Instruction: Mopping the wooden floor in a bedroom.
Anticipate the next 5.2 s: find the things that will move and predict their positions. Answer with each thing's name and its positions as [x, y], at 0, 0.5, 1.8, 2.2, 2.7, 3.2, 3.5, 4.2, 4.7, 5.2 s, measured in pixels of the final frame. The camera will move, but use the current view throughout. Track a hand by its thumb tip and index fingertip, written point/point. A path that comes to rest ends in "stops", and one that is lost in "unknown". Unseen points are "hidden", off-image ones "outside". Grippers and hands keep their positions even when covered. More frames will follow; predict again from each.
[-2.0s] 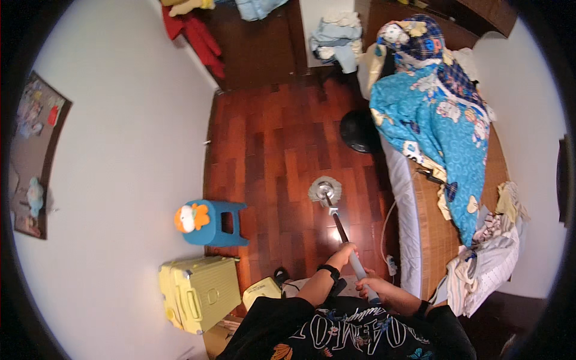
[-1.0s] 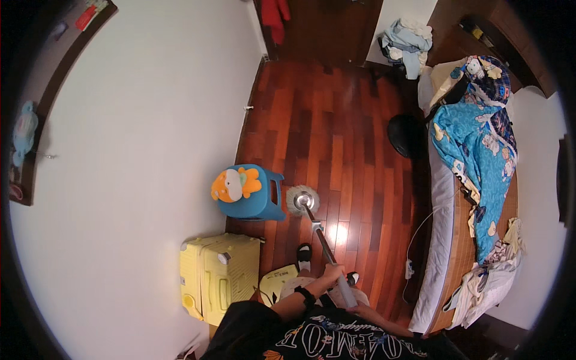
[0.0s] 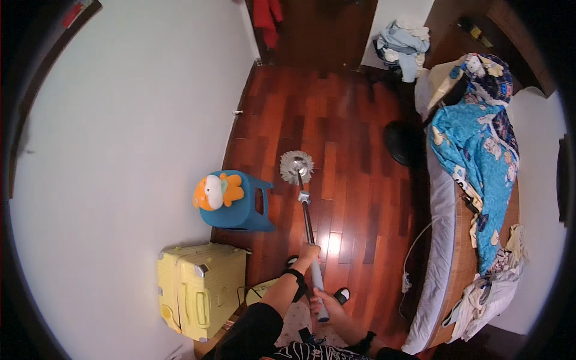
spin mop with round head and gray metal handle: [307, 216] [352, 251] [404, 274] [436, 260] [433, 260] [404, 286] [399, 245] [378, 281] [344, 329] [314, 313]
left hand: [319, 250]/[320, 256] [363, 285]/[361, 289] [407, 312]/[405, 312] [416, 289]/[413, 290] [414, 294]/[412, 293] [393, 317]/[389, 315] [381, 274]/[379, 275] [371, 298]/[369, 302] [360, 358]/[356, 355] [327, 341]/[325, 341]
right hand: [317, 290]/[312, 287] [365, 329]/[363, 331] [416, 344]/[409, 344] [429, 322]/[425, 319] [421, 325]/[417, 319] [393, 349]/[390, 340] [382, 313]/[379, 306] [374, 344]/[371, 336] outside outside

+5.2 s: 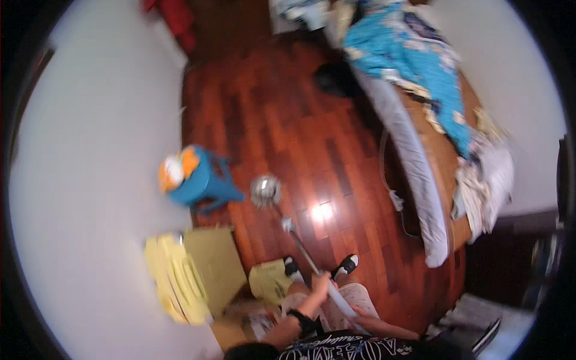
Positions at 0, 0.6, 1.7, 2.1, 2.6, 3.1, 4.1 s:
spin mop with round head and gray metal handle: [297, 241] [322, 240] [420, 267] [410, 218] [409, 254] [394, 265] [276, 270]
left hand: [330, 271]/[328, 272] [332, 261]/[329, 261] [419, 285]/[417, 287] [412, 243]/[410, 246] [429, 271]/[426, 272] [411, 273]/[410, 275] [316, 277]/[317, 279]
right hand: [348, 317]/[347, 306] [355, 305]/[348, 301] [431, 319]/[426, 318] [425, 283]/[422, 276] [455, 303]/[453, 297] [436, 313]/[431, 305] [351, 319]/[350, 318]

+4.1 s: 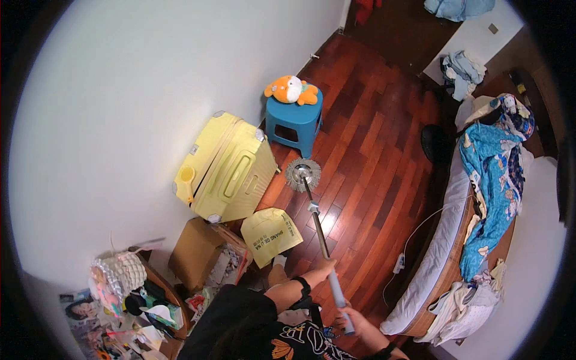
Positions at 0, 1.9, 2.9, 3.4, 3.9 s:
spin mop with round head and gray metal handle: [319, 226] [305, 296] [404, 337] [363, 343] [317, 343]
left hand: [336, 258]/[333, 260] [319, 307]/[316, 305] [390, 354]/[386, 352] [359, 352]/[356, 351] [327, 350]/[324, 349]
right hand: [341, 308]/[338, 307] [323, 355]/[325, 358] outside outside outside

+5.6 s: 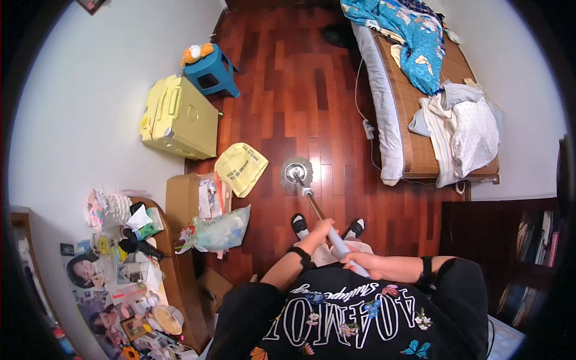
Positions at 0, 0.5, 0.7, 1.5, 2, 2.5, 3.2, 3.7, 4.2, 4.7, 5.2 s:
spin mop with round head and gray metal handle: [314, 204] [340, 215] [373, 220] [401, 206] [352, 226] [293, 284] [324, 251] [354, 224] [346, 312] [365, 294] [377, 192]
left hand: [336, 217]/[336, 219] [358, 228]/[354, 230] [380, 236]/[376, 241] [389, 227]/[383, 229] [322, 237]/[317, 234] [260, 275]/[263, 266] [298, 269]/[294, 267] [331, 244]/[326, 241] [324, 324]/[321, 321] [345, 301]/[341, 300] [362, 209]/[357, 209]
right hand: [346, 259]/[346, 248] [382, 262]/[375, 252] [413, 269]/[405, 260] [411, 252]/[407, 250] [310, 262]/[311, 254] [238, 289]/[242, 283] [276, 297]/[282, 289] [327, 271]/[328, 264] [307, 341]/[311, 336] [337, 323]/[338, 319] [369, 227]/[366, 225]

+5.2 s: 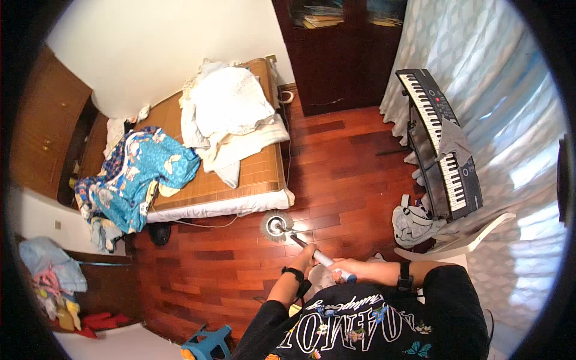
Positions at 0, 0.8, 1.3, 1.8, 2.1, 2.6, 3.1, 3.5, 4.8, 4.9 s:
spin mop with round head and gray metal handle: [299, 241] [420, 204] [421, 198] [364, 208] [318, 214] [309, 202] [311, 143] [297, 108] [364, 212] [362, 208]
left hand: [319, 242]/[319, 246] [426, 225]/[420, 229] [421, 219]/[418, 222] [376, 226]/[376, 231] [337, 229]/[338, 232] [335, 225]/[329, 227] [329, 166]/[327, 170] [313, 122]/[313, 125] [380, 229]/[378, 232] [380, 222]/[377, 227]
right hand: [329, 264]/[327, 265] [434, 249]/[431, 253] [429, 237]/[432, 240] [379, 257]/[387, 258] [333, 264]/[338, 265] [320, 255]/[328, 256] [321, 184]/[324, 184] [309, 131]/[311, 129] [387, 261]/[379, 267] [388, 259]/[382, 266]

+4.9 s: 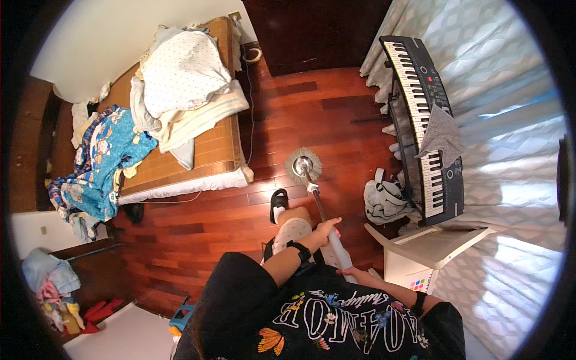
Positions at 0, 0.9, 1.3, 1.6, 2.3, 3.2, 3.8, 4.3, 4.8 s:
spin mop with round head and gray metal handle: [319, 203] [307, 106] [343, 185] [338, 154] [354, 172] [358, 90] [311, 110] [273, 96] [348, 96]
left hand: [340, 219]/[337, 223] [321, 130]/[320, 137] [364, 218]/[363, 225] [358, 187]/[357, 194] [372, 203]/[371, 212] [362, 115]/[359, 117] [334, 133]/[333, 137] [293, 110]/[296, 116] [363, 126]/[362, 130]
right hand: [342, 269]/[337, 271] [325, 164]/[321, 169] [373, 251]/[372, 252] [364, 220]/[363, 223] [382, 249]/[377, 254] [360, 133]/[354, 138] [355, 154]/[352, 155] [311, 126]/[314, 128] [365, 139]/[366, 144]

